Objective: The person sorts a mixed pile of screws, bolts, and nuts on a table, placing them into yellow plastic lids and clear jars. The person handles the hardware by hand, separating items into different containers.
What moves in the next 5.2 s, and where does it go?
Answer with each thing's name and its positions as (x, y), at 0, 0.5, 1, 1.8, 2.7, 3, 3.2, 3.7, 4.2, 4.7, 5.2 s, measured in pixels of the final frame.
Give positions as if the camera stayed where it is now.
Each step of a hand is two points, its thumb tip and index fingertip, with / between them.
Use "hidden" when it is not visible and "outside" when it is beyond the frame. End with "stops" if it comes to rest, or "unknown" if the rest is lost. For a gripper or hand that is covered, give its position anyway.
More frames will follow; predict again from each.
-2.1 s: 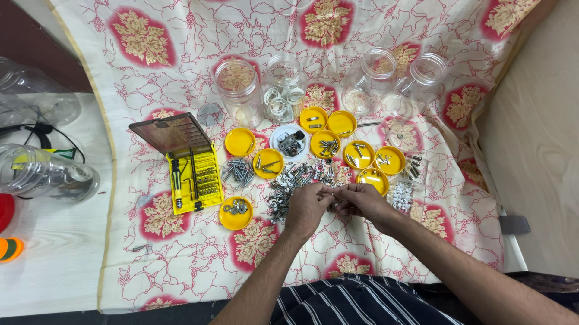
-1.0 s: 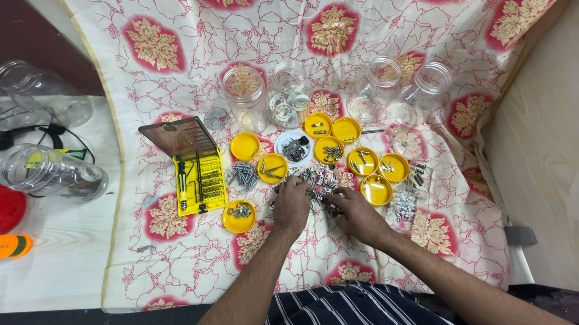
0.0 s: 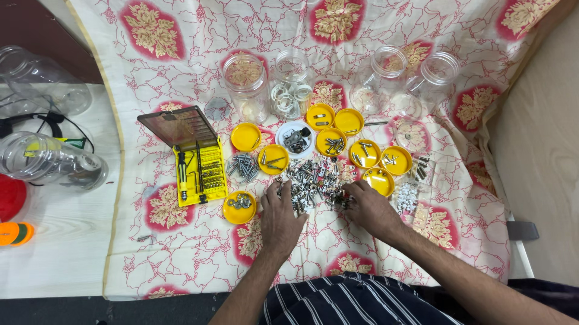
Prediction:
small white plastic piece: hidden hidden hidden (329, 172) (335, 182) (359, 178) (394, 170) (410, 186) hidden hidden hidden
small white plastic piece: hidden hidden hidden hidden hidden hidden hidden hidden (349, 190) (374, 184) (409, 186)
left hand: (308, 217)/(286, 181) (316, 185)/(305, 163) (312, 187)/(312, 174) (335, 182)/(329, 166) (339, 190)/(331, 188) (330, 187)/(325, 185) (328, 186)/(326, 188) (334, 187)/(332, 191) (350, 189)/(350, 188) (352, 190)/(352, 190) (345, 195)/(344, 192)
right hand: (345, 213)/(342, 185) (336, 187)/(330, 174) (330, 184)/(322, 177) (336, 172)/(332, 171) (342, 179)/(337, 185) (366, 179)/(363, 179) (398, 174)/(395, 171) (414, 191)/(414, 185) (372, 193)/(370, 180) (377, 188)/(376, 183) (411, 190)/(415, 184)

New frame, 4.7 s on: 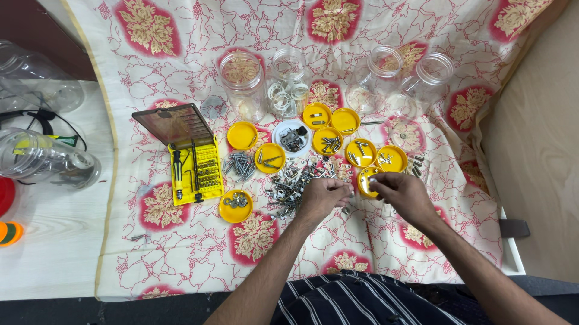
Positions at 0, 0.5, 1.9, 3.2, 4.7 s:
small white plastic piece: (371, 181) (405, 184) hidden hidden hidden
left hand: (349, 188)/(349, 188) (342, 193)/(341, 190) (304, 193)/(297, 174) (310, 210)/(303, 187) (305, 173)/(306, 174)
right hand: (373, 186)/(373, 181) (407, 188)/(412, 183) (345, 198)/(347, 176) (315, 210)/(309, 187) (333, 173)/(326, 171)

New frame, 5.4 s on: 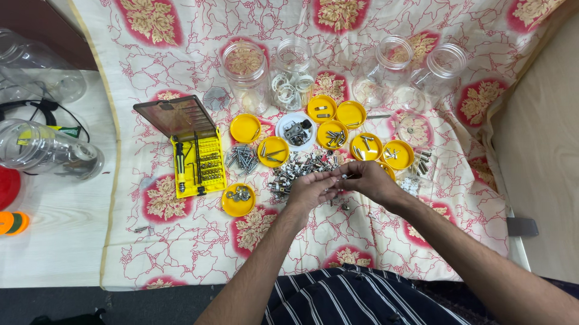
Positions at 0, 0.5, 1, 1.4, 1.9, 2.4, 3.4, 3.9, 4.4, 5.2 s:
small white plastic piece: (342, 177) (412, 182) (412, 175) hidden hidden hidden hidden hidden hidden hidden
small white plastic piece: hidden (338, 190) (342, 187) (352, 184) (410, 178) hidden hidden hidden hidden hidden
left hand: (333, 179)/(334, 178) (340, 193)/(345, 184) (337, 187)/(341, 182) (360, 185)/(361, 177) (323, 194)/(317, 170) (313, 185)/(307, 161) (301, 171)/(305, 160) (302, 174)/(302, 164) (309, 174)/(309, 167) (304, 160)/(300, 163)
right hand: (339, 183)/(334, 177) (414, 184)/(413, 180) (417, 181)/(416, 173) (358, 196)/(358, 185) (410, 182)/(414, 173) (346, 186)/(347, 173) (331, 183)/(326, 170) (332, 167)/(332, 172) (327, 185)/(326, 176) (345, 162)/(341, 165)

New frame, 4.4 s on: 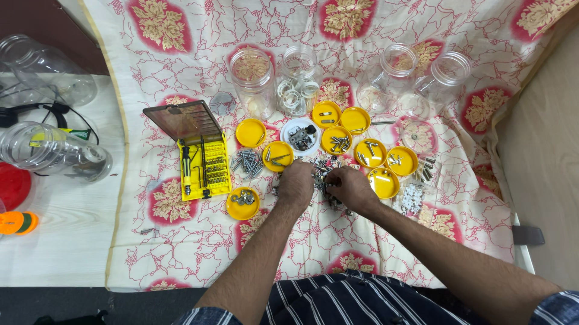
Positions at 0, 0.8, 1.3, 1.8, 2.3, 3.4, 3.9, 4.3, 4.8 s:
left hand: (312, 180)/(312, 173) (307, 166)/(303, 169) (313, 186)/(311, 174) (322, 174)/(322, 170) (334, 176)/(332, 175) (314, 190)/(307, 177) (314, 183)/(308, 174) (314, 183)/(303, 173) (312, 178)/(302, 166)
right hand: (330, 191)/(329, 182) (348, 169)/(344, 171) (347, 176)/(343, 172) (352, 169)/(348, 166) (407, 173)/(405, 169) (414, 194)/(417, 185) (385, 190)/(383, 182) (373, 195)/(372, 190) (369, 196)/(366, 191)

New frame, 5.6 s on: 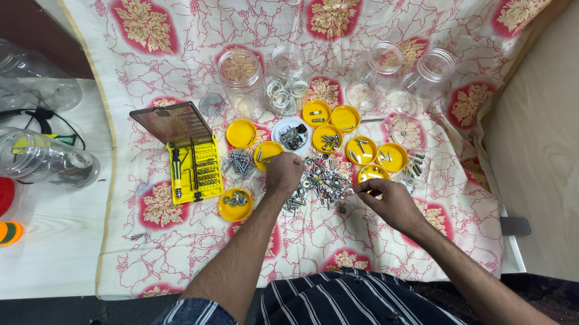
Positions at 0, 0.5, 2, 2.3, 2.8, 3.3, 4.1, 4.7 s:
small silver screw: hidden hidden (350, 191) (348, 192) (344, 191) (329, 169) (343, 165) (334, 183)
left hand: (304, 166)/(301, 164) (303, 159)/(303, 159) (303, 180)/(302, 171) (307, 173)/(296, 165) (304, 173)/(299, 171) (320, 168)/(323, 169) (327, 176)/(324, 178) (326, 182)/(327, 182)
right hand: (360, 196)/(359, 191) (343, 184)/(339, 179) (351, 179)/(344, 182) (346, 181)/(341, 184) (345, 184)/(340, 185) (337, 169)/(331, 170) (345, 164)/(345, 169) (338, 180)/(338, 189)

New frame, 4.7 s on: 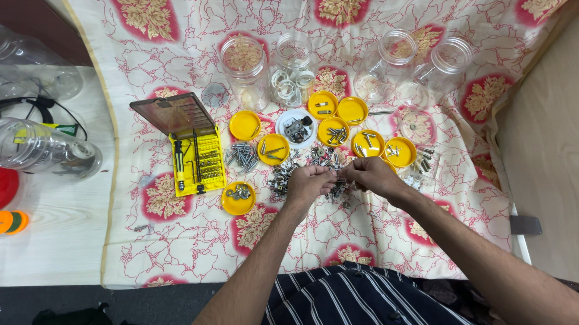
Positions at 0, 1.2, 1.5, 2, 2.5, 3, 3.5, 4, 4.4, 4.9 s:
small silver screw: (340, 174) (397, 153) hidden hidden hidden hidden hidden hidden hidden hidden
long silver screw: hidden hidden (328, 160) (322, 156) (274, 159) (262, 146) hidden hidden hidden hidden
left hand: (332, 173)/(333, 174) (332, 163)/(334, 162) (329, 163)/(329, 162) (322, 157)/(324, 170) (274, 159)/(276, 163) (268, 154)/(258, 146) (309, 165)/(308, 164) (248, 148)/(244, 145) (321, 184)/(317, 175) (323, 188)/(317, 190)
right hand: (344, 172)/(345, 181) (404, 154)/(402, 158) (370, 165)/(368, 167) (350, 174)/(354, 181) (350, 178)/(348, 182) (342, 180)/(339, 181) (340, 180)/(334, 175) (348, 183)/(342, 178) stops

